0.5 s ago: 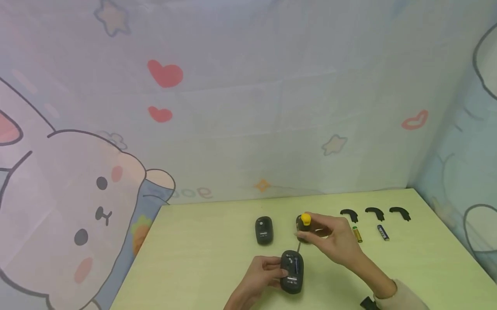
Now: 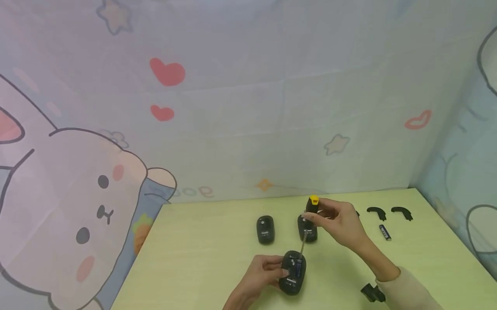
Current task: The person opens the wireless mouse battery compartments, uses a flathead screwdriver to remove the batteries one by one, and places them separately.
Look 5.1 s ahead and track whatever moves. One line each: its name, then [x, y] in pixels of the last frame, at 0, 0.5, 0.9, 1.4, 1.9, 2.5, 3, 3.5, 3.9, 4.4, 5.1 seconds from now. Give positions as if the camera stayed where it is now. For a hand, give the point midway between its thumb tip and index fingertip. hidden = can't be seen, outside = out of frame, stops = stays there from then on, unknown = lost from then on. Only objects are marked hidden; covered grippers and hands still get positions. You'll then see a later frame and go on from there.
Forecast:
black and yellow flathead screwdriver: [308, 225] [313, 223] [313, 228] [321, 227] [338, 234] [338, 239] [338, 241] stops
right hand: [301, 207] [304, 200] [306, 205] [311, 203] [323, 202] [326, 208] [323, 212] [322, 214] [322, 215] stops

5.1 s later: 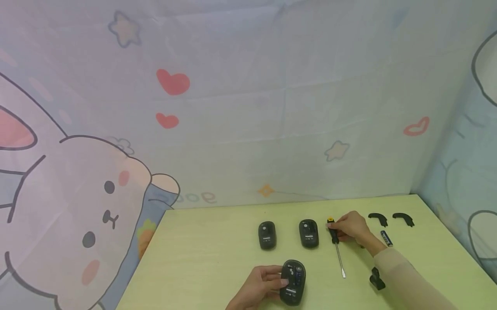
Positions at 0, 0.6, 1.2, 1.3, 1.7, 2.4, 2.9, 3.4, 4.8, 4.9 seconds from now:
right hand: [325, 223] [327, 217] [315, 220] [312, 223] [302, 236] [289, 253] [287, 259] stops

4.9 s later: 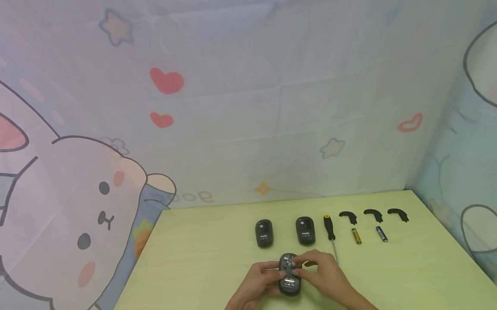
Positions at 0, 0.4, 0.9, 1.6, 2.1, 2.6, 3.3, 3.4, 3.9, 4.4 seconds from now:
dark blue battery: [294, 264] [295, 263] [301, 251] [327, 233] [356, 221] [378, 222] [398, 228] [401, 229] [404, 231] [406, 230]
right hand: [287, 259] [287, 254] [295, 242] [322, 224] [350, 214] [373, 214] unknown

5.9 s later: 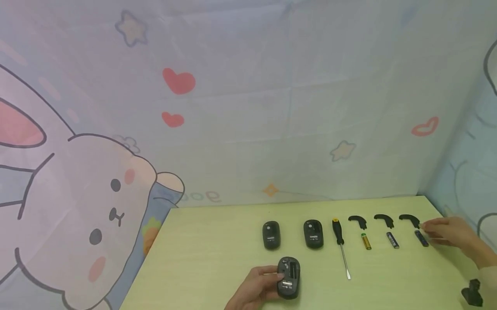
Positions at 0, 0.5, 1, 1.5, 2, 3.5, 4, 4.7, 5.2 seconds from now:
black wireless mouse: [288, 277] [288, 276] [287, 275] [285, 274] [280, 271] [247, 248] [238, 239] [236, 236] [239, 235]
left hand: [282, 265] [282, 264] [279, 263] [278, 262] [273, 259] [241, 239] [234, 233] [231, 230] [233, 228]
right hand: [408, 221] [365, 224] [321, 239] [296, 258] [282, 264] [252, 243] [245, 235] [242, 231] [243, 231]

